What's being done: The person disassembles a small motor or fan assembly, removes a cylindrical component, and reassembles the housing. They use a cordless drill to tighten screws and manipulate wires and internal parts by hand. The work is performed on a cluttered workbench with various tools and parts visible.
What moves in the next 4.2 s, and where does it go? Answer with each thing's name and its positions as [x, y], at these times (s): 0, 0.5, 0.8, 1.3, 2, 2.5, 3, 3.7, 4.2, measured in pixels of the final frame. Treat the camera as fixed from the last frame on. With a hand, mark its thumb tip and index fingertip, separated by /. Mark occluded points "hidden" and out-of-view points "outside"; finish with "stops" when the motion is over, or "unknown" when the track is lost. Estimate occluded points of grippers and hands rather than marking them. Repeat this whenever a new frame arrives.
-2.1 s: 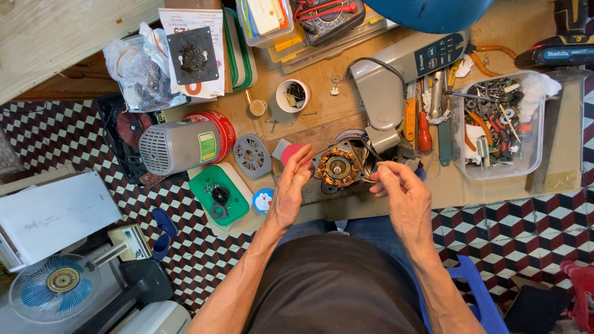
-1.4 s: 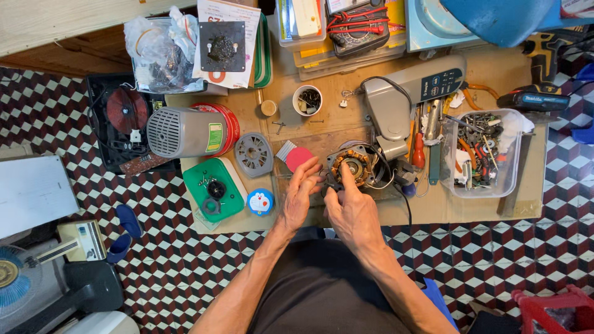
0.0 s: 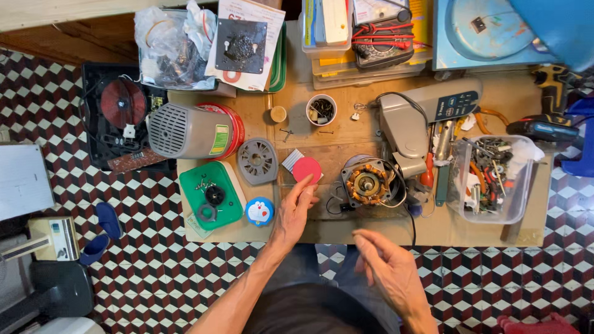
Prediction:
motor end cover with black gearbox and wires: [417, 192] [417, 192] [417, 192] [417, 192] [417, 192] [417, 192] [414, 198] [470, 203] [442, 208]
left hand: [307, 189]/[311, 176] [316, 184]/[313, 169] [319, 187]/[317, 172] [303, 206]/[308, 200] [217, 207]/[216, 195] [318, 199]/[315, 175] [321, 226]/[308, 199] [341, 222]/[324, 193] [336, 219]/[320, 191]

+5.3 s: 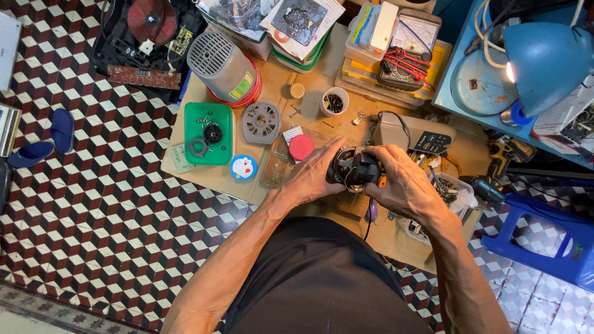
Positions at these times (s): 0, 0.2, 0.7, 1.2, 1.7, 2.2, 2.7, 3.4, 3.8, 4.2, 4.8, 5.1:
left hand: [343, 189]/[341, 137] [347, 187]/[353, 138] [355, 189]/[364, 144] [351, 191]/[368, 148] [359, 194]/[376, 147] [354, 191]/[373, 146] [357, 189]/[377, 149] [354, 187]/[371, 144] [354, 187]/[367, 144] [353, 185]/[369, 144] [358, 186]/[374, 143] [351, 182]/[376, 144]
right hand: [370, 187]/[367, 151] [370, 184]/[365, 150] [386, 192]/[379, 191] [377, 181]/[367, 185] [382, 184]/[377, 186] [379, 186]/[374, 183] stops

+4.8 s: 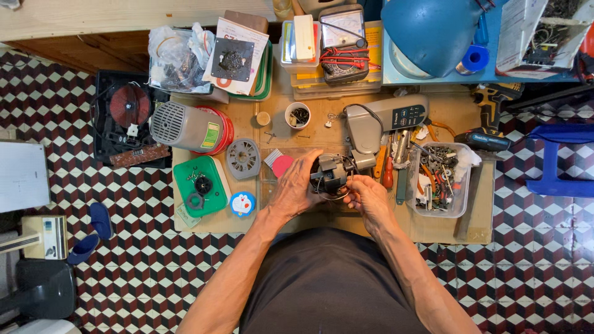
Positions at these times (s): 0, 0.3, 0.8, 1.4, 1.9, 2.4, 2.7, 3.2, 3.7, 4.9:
long thin screw: [270, 135] [270, 135] [270, 135] [270, 135] [269, 129] [267, 123] [283, 141] [316, 178] [359, 228] [349, 182]
long thin screw: [303, 136] [303, 136] [303, 136] [303, 136] [303, 136] [303, 136] [305, 136] [306, 134] [303, 147] [292, 182]
left hand: [326, 193]/[321, 150] [320, 192]/[325, 150] [318, 188]/[324, 153] [314, 193]/[302, 153] [259, 136]/[262, 132] [262, 131]/[265, 124] [289, 132]/[292, 126] [307, 133]/[309, 133] [309, 147]/[307, 142] [286, 195]/[290, 185]
right hand: [350, 182]/[348, 181] [352, 182]/[349, 181] [352, 183]/[349, 182] [352, 186]/[351, 180] [360, 233]/[366, 229] [340, 230]/[344, 227] [336, 216]/[338, 213] [356, 238]/[355, 235] [362, 229]/[359, 222] [347, 188]/[352, 185]

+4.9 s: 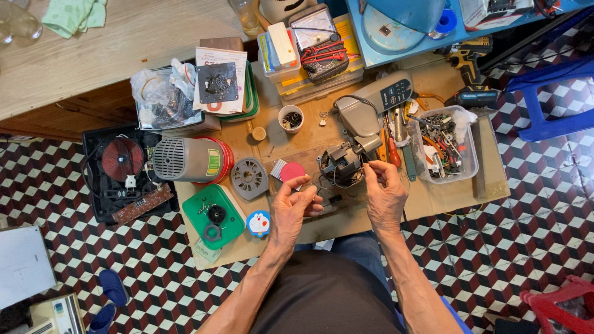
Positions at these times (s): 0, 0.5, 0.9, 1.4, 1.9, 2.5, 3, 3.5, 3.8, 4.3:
long thin screw: [307, 183] [313, 186] [314, 180] [314, 155] [321, 155] [317, 157] hidden hidden hidden hidden
crumpled white tissue: [431, 156] [431, 156] [431, 156] [431, 156] [431, 156] [431, 156] [431, 156] [431, 156] [431, 156] [411, 140]
left hand: [310, 190]/[309, 181] [305, 187]/[314, 186] [305, 187]/[309, 176] [308, 158]/[310, 151] [315, 160]/[316, 151] [309, 158]/[312, 153] [320, 159]/[319, 156] [319, 163]/[304, 144] [331, 205]/[301, 193] [383, 199]/[356, 187]
right hand: [367, 167]/[370, 164] [359, 171]/[364, 164] [360, 176]/[367, 167] [365, 190]/[371, 181] [364, 193]/[371, 183] [365, 194]/[371, 184] [432, 179]/[435, 174] [441, 142]/[435, 139] [456, 145]/[449, 142] [428, 144]/[424, 140]

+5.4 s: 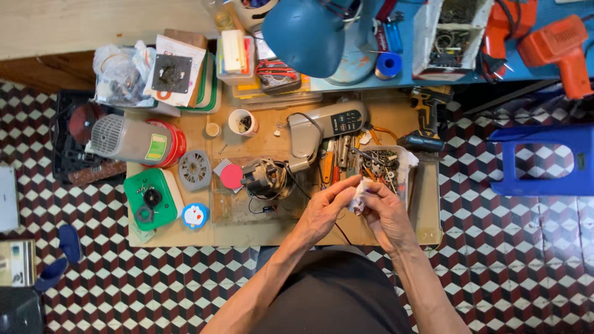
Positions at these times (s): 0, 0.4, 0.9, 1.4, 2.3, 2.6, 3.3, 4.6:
yellow and black cordless drill: [426, 117] [426, 117] [426, 117] [426, 117] [428, 117] [454, 140] [461, 266] [328, 267]
crumpled white tissue: [360, 196] [365, 198] [368, 212] [361, 206] [357, 194] [368, 188] stops
left hand: [350, 192]/[355, 177] [370, 203]/[374, 189] [375, 217]/[379, 208] [366, 211]/[369, 198] [354, 179]/[354, 176] [344, 177]/[348, 166] [216, 203]/[215, 191] [257, 192]/[232, 147]
right hand: [367, 194]/[363, 185] [382, 205]/[369, 196] [382, 215]/[380, 208] [377, 207]/[366, 202] [412, 106]/[432, 99] [434, 133]/[437, 141] [403, 252]/[412, 244] [271, 259]/[283, 253]

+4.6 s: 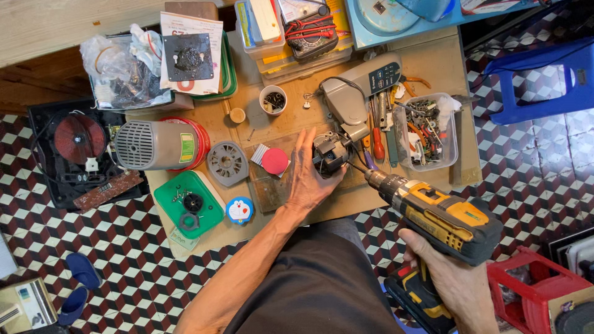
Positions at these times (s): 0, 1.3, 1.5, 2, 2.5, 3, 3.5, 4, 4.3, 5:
yellow and black cordless drill: [438, 227] [436, 226] [435, 212] [421, 206] [418, 195] [415, 183] [404, 186] [422, 201] [456, 225] [364, 178]
left hand: [344, 170]/[311, 127] [345, 163]/[314, 127] [343, 168]/[313, 128] [339, 170]/[317, 134] [341, 175]/[317, 138] [342, 172]/[318, 136] [343, 172]/[317, 136] [341, 176]/[316, 132] [324, 181]/[300, 141] [300, 163]/[301, 145]
right hand: [407, 234]/[411, 225] [402, 234]/[408, 220] [402, 226]/[406, 194] [387, 219]/[387, 184] [391, 215]/[391, 190] [391, 205]/[392, 176] [389, 205]/[387, 173] [403, 224]/[406, 178] [406, 229]/[417, 197] [345, 198]/[352, 179]

